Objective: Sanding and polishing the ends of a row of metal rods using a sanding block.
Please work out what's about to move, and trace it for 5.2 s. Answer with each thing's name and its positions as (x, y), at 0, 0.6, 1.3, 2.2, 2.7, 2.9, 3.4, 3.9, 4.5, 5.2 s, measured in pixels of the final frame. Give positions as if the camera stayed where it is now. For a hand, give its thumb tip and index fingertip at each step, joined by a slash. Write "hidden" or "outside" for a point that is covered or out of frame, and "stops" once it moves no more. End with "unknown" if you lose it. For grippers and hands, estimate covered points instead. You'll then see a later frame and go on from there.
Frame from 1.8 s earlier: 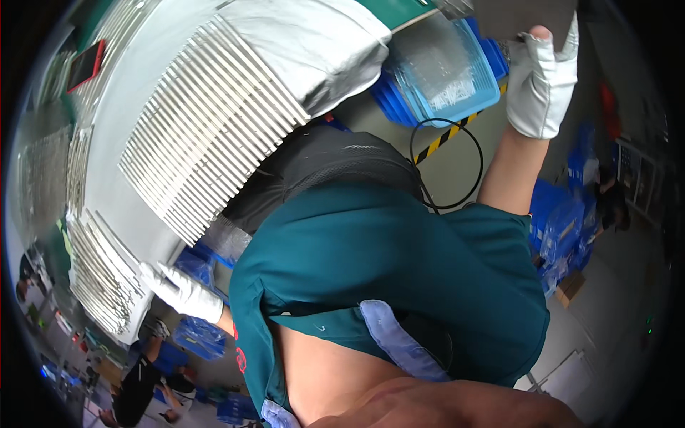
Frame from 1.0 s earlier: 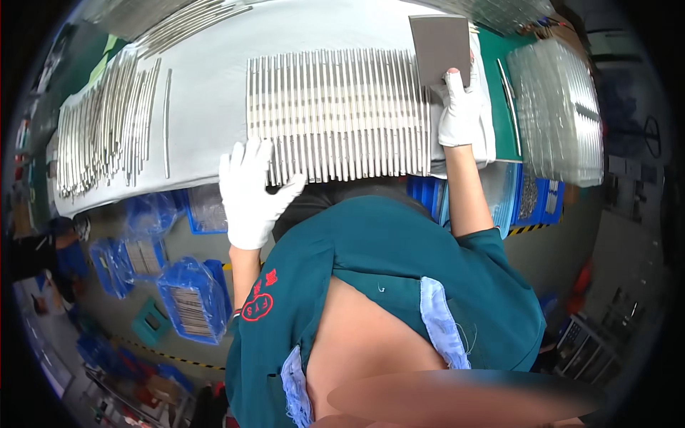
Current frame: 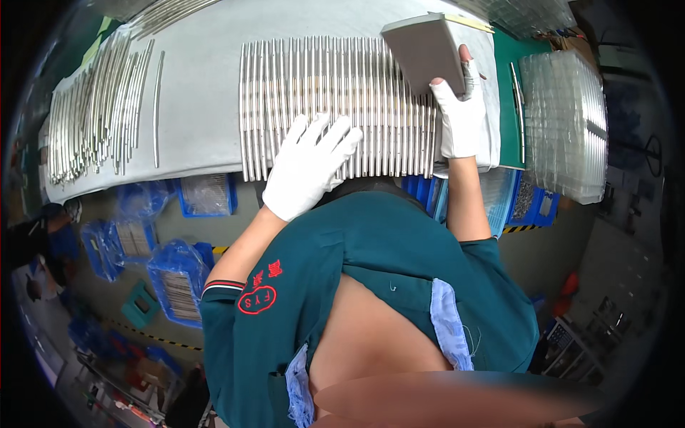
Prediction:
gray sanding block: (425, 53) (375, 96) (387, 86) (436, 50) (430, 49) (433, 50) (436, 50) (439, 50) (438, 50) (497, 60)
left hand: (334, 171)/(353, 129) (359, 182)/(356, 149) (351, 174)/(355, 153) (356, 180)/(349, 141) (268, 116)/(254, 98) (280, 130)/(266, 107) (321, 177)/(290, 119) (293, 167)/(255, 117) (295, 170)/(260, 124) (283, 167)/(255, 123)
right hand: (429, 76)/(455, 47) (393, 115)/(385, 76) (401, 104)/(391, 69) (437, 69)/(465, 46) (433, 69)/(460, 44) (433, 70)/(460, 46) (437, 68)/(465, 46) (440, 67)/(468, 46) (439, 68)/(470, 46) (491, 74)/(506, 66)

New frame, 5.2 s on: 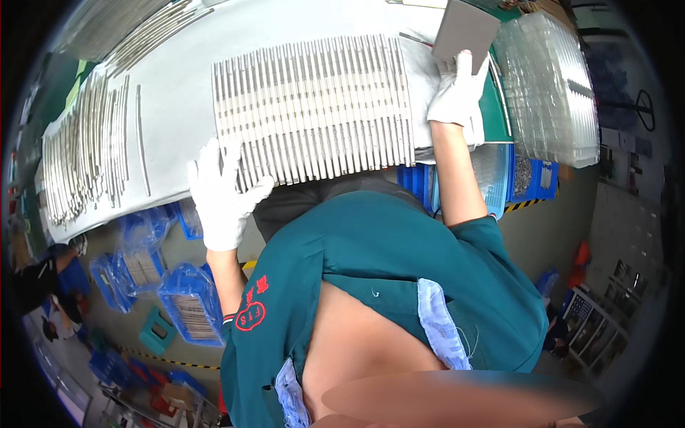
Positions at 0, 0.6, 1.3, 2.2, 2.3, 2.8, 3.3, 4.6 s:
gray sanding block: (464, 35) (453, 31) stops
row of metal rods: (312, 107) (313, 108) (306, 109) (305, 108) (304, 109) (296, 112) (297, 114) (309, 103)
left hand: (267, 179)/(234, 140) (264, 185)/(231, 148) (295, 199)/(257, 155) (289, 199)/(252, 155) (278, 196)/(238, 159) (317, 198)/(291, 148) (300, 197)/(266, 151) (261, 184)/(237, 148)
right hand: (460, 51)/(476, 41) (451, 46)/(470, 35) stops

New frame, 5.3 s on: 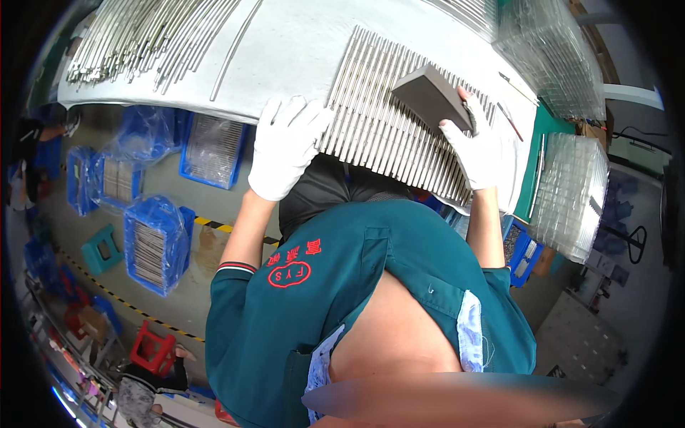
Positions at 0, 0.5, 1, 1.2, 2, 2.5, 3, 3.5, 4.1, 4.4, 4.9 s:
gray sanding block: (431, 100) (401, 68) (375, 62) (368, 60) (378, 66) (346, 56) (379, 69) (432, 86) (534, 118) (528, 115) (527, 114)
left hand: (313, 141)/(331, 113) (320, 141)/(332, 114) (324, 138)/(335, 119) (323, 138)/(334, 119) (323, 139)/(335, 120) (319, 135)/(331, 119) (320, 140)/(333, 119) (318, 136)/(329, 119) (353, 180)/(346, 119) (348, 177)/(341, 117) (347, 176)/(338, 115)
right hand: (442, 122)/(460, 89) (415, 98)/(417, 56) (392, 83)/(378, 47) (392, 82)/(375, 45) (402, 89)/(385, 54) (376, 85)/(356, 46) (397, 88)/(373, 57) (449, 112)/(452, 76) (519, 128)/(549, 133) (516, 125)/(546, 128) unknown

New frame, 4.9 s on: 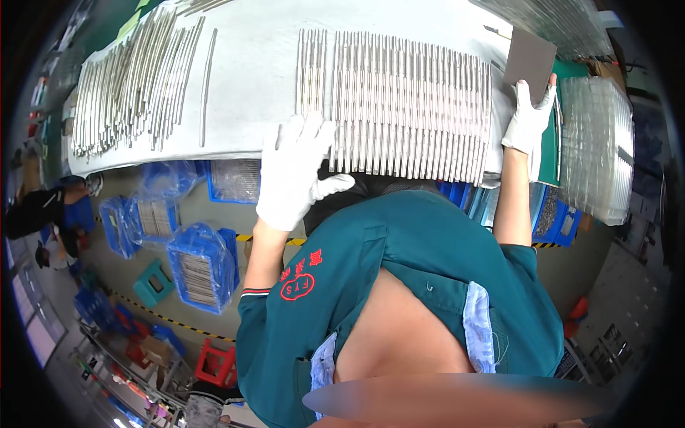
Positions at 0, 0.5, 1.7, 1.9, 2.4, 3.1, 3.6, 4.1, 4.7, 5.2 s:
gray sanding block: (529, 63) (528, 62) (527, 60) (527, 62) (524, 59) (528, 61) (544, 72) (536, 67) (535, 65) (543, 76)
row of metal rods: (394, 103) (393, 104) (389, 103) (384, 104) stops
left hand: (351, 179)/(325, 122) (332, 177)/(304, 122) (379, 193)/(374, 133) (363, 190)/(354, 131) (396, 193)/(408, 137) (383, 190)/(390, 134) (373, 191)/(379, 134) (396, 190)/(412, 138) (394, 189)/(409, 136) (388, 191)/(397, 132)

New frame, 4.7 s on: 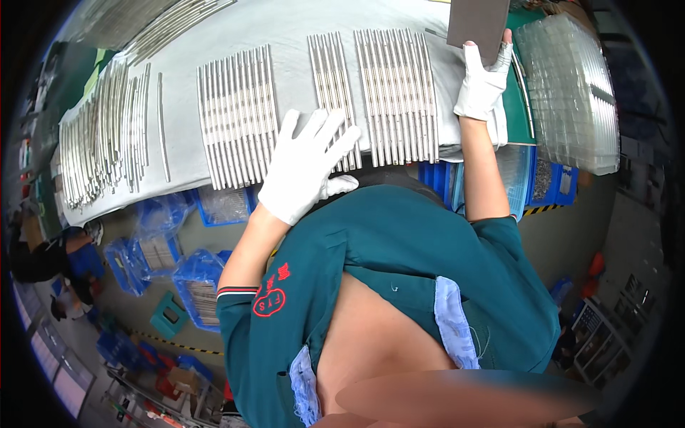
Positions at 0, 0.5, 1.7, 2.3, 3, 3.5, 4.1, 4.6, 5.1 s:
gray sanding block: (477, 21) (489, 31) (480, 31) (482, 34) (480, 37) (485, 37) (480, 34) stops
row of metal rods: (321, 104) (319, 101) (319, 99) (322, 98) (320, 99) (323, 98) (312, 99) (301, 100) (299, 102)
left hand: (353, 183)/(355, 128) (345, 187)/(340, 127) (378, 181)/(396, 128) (398, 176)/(420, 122) (376, 180)/(388, 125) (387, 175)/(395, 120) (399, 175)/(411, 124) (356, 175)/(350, 119) (377, 170)/(384, 127)
right hand: (464, 41)/(504, 29) (478, 42)/(514, 36) (470, 42)/(509, 35) (479, 47)/(509, 32) (474, 41)/(504, 33) (484, 49)/(508, 34) (474, 42)/(505, 33) stops

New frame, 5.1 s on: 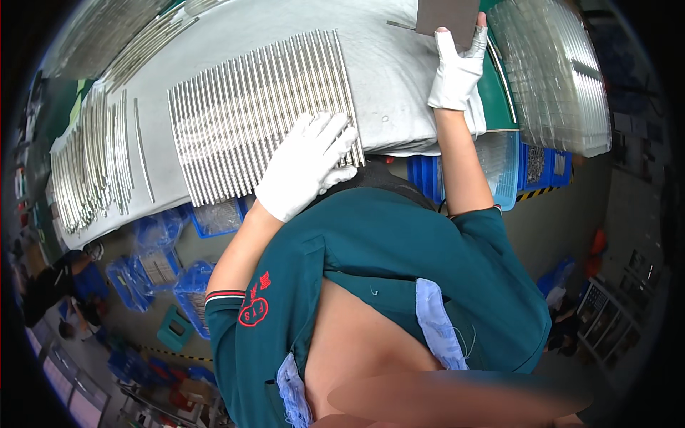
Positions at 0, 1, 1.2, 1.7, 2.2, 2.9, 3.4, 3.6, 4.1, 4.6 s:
gray sanding block: (446, 16) (442, 13) (442, 12) (440, 6) (443, 6) (440, 7) (439, 4) (442, 6) (435, 5) (436, 4)
left hand: (350, 172)/(351, 128) (377, 180)/(377, 120) (378, 178)/(380, 122) (372, 180)/(371, 122) (335, 181)/(309, 126) (338, 181)/(319, 127) (361, 178)/(355, 122) (320, 177)/(292, 124) (342, 181)/(324, 126) (312, 186)/(286, 134)
right hand: (436, 28)/(478, 14) (432, 27)/(473, 13) (434, 28)/(475, 13) (430, 26)/(470, 9) (430, 26)/(471, 10) (428, 27)/(469, 9) stops

